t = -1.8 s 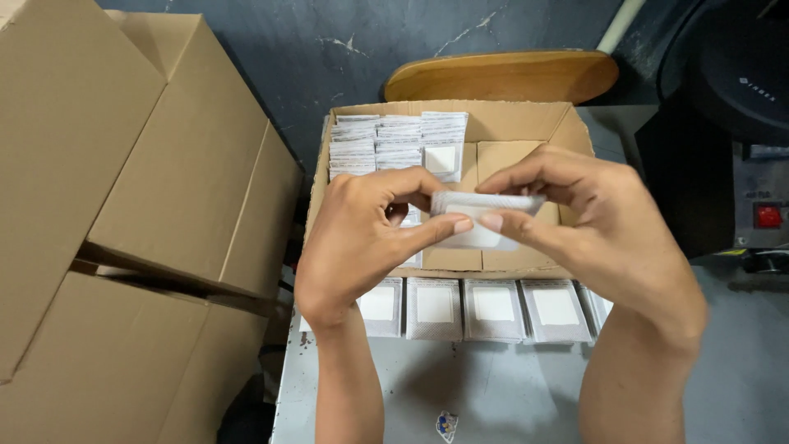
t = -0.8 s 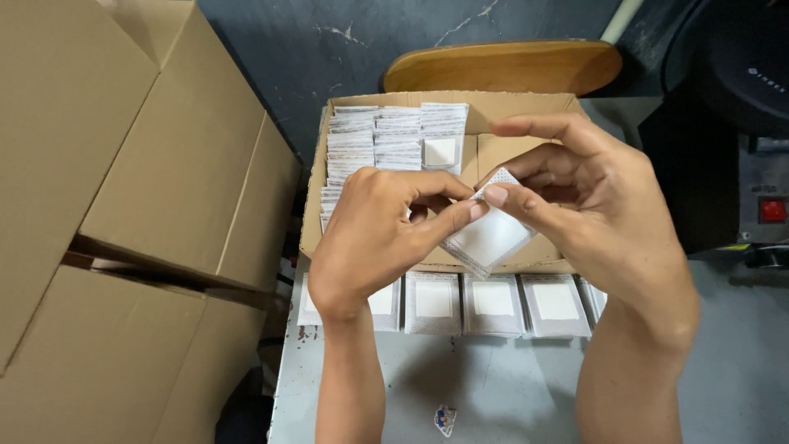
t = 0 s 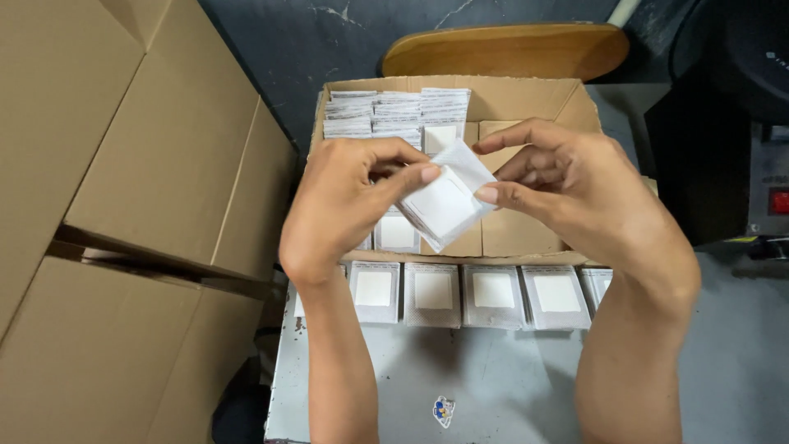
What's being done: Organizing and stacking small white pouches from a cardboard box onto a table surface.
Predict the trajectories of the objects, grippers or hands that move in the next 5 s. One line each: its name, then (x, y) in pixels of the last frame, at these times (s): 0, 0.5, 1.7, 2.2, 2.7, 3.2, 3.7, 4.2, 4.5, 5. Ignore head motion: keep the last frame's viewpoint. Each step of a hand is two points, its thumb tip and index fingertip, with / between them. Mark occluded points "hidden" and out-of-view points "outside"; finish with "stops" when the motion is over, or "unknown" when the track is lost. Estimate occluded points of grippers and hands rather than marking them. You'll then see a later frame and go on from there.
small white pouch: (445, 197) (472, 178) (491, 200) (517, 198) (498, 131) (499, 135) (492, 136) (508, 165) (457, 204) (402, 296)
left hand: (435, 167)/(434, 180) (463, 178)/(421, 187) (476, 198)/(471, 194) (489, 182)/(492, 164) (491, 152)/(459, 88) (501, 164)/(469, 175) (480, 180)/(441, 192) (484, 229)/(449, 242) (416, 278)/(400, 262) (345, 354)/(342, 341)
right hand: (481, 194)/(477, 153) (480, 187)/(484, 107) (488, 171)/(497, 100) (519, 200)/(515, 133) (499, 147)/(532, 56) (493, 177)/(521, 69) (511, 153)/(540, 65) (520, 184)/(554, 90) (476, 239)/(471, 189) (349, 329)/(368, 325)

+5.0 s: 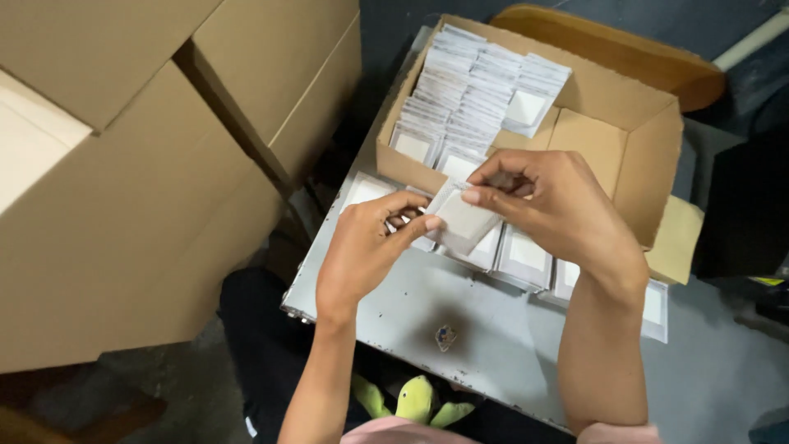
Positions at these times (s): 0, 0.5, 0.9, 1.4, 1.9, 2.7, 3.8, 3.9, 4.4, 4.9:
small white pouch: (462, 217) (419, 206) (418, 210) (407, 215) (403, 214) (436, 206) stops
small white pouch: (526, 109) (526, 109) (526, 109) (526, 109) (526, 109) (526, 109) (565, 92) (588, 99) (553, 205) (564, 215)
left hand: (439, 220)/(431, 215) (398, 220)/(395, 204) (397, 226)/(397, 214) (372, 226)/(379, 210) (375, 224)/(381, 209) (502, 105)/(506, 92) (565, 73)/(584, 54) (587, 81)/(596, 42) (577, 185)/(568, 187) (581, 210)/(570, 206)
right hand: (459, 195)/(471, 201) (437, 199)/(427, 179) (435, 197)/(423, 184) (424, 232)/(412, 210) (421, 238)/(408, 213) (606, 107)/(604, 90) (602, 87)/(604, 79) (619, 98)/(621, 93) (605, 201)/(605, 191) (570, 224)/(588, 211)

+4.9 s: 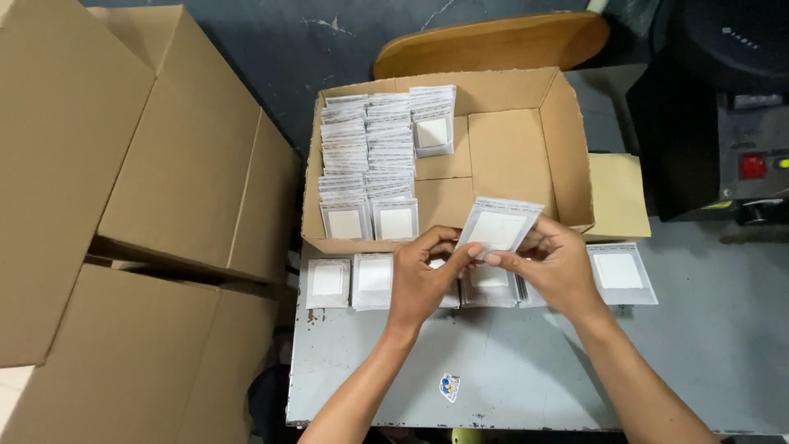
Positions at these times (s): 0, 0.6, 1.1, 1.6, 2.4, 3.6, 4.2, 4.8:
small white pouch: (497, 231) (480, 222) (476, 222) (481, 213) (487, 238) (488, 233) (499, 248) (481, 259)
left hand: (482, 247)/(473, 246) (477, 241)/(458, 241) (478, 244)/(457, 227) (473, 250)/(465, 229) (458, 240)/(459, 262) (466, 247)/(457, 265) (451, 246)/(468, 251) (475, 262)/(456, 214)
right hand: (485, 257)/(499, 236) (511, 226)/(525, 201) (485, 244)/(504, 207) (501, 235)/(514, 208) (484, 241)/(489, 252) (507, 237)/(500, 227) (499, 258)/(501, 245) (492, 259)/(497, 206)

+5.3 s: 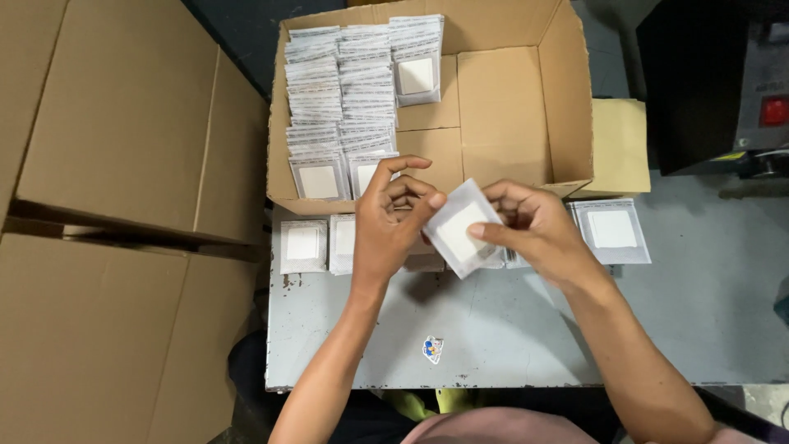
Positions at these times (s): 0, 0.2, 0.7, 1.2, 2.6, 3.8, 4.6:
small white pouch: (465, 228) (474, 220) (474, 227) (465, 221) (474, 191) (440, 191) (348, 240)
left hand: (445, 194)/(426, 166) (458, 213)/(444, 181) (458, 211)/(451, 213) (451, 202)/(431, 170) (453, 211)/(429, 161) (415, 230)/(383, 175) (309, 275)/(299, 256)
right hand: (470, 233)/(466, 206) (479, 218)/(483, 200) (475, 208)/(482, 213) (467, 220)/(474, 186) (507, 183)/(500, 185) (454, 217)/(477, 187) (344, 270)/(348, 260)

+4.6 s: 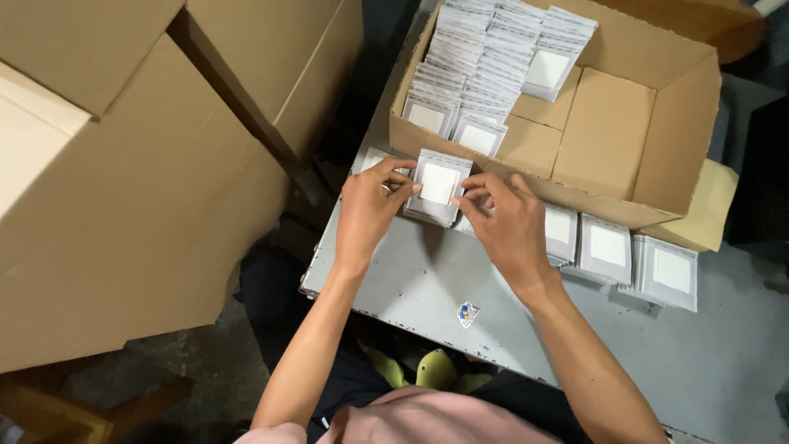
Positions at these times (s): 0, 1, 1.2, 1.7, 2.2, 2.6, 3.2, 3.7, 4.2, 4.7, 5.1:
small white pouch: (439, 184) (438, 186) (439, 186) (455, 192) stops
small white pouch: (546, 69) (546, 69) (546, 69) (546, 69) (546, 69) (546, 69) (548, 69) (584, 64) (549, 111) (539, 108) (539, 106)
left hand: (422, 189)/(418, 169) (413, 183)/(419, 168) (409, 176)/(412, 161) (468, 113)/(477, 100) (491, 89)/(493, 63) (485, 91)/(489, 54) (489, 94)/(492, 58) (494, 88)/(497, 60) (555, 135)/(554, 84) (548, 121)/(541, 76) (547, 114)/(537, 79)
right hand: (457, 197)/(466, 189) (442, 217)/(446, 203) (449, 213)/(456, 196) (608, 166)/(606, 158) (607, 165)/(595, 158) (586, 160)/(584, 151) (563, 57)/(588, 61) (609, 64)/(622, 54) (597, 102)/(601, 99) (564, 131)/(580, 93) (576, 133)/(580, 107)

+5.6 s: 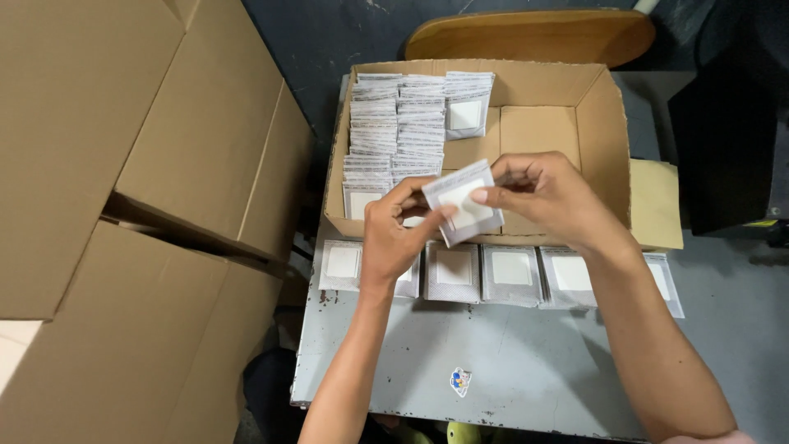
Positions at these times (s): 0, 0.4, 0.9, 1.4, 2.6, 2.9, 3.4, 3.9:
small white pouch: (464, 202) (465, 216) (462, 213) (465, 181) (470, 176) (471, 205) (480, 208) (476, 200)
left hand: (460, 210)/(448, 184) (442, 193)/(449, 200) (436, 190)/(449, 194) (460, 204)/(449, 201) (443, 187)/(445, 209) (450, 200)/(435, 167) (471, 218)/(447, 167) (454, 194)/(432, 167)
right hand: (471, 199)/(472, 194) (476, 184)/(470, 187) (465, 208)/(461, 193) (459, 207)/(460, 161) (463, 193)/(474, 172) (474, 202)/(468, 197) (474, 188)/(475, 149) (463, 211)/(465, 162)

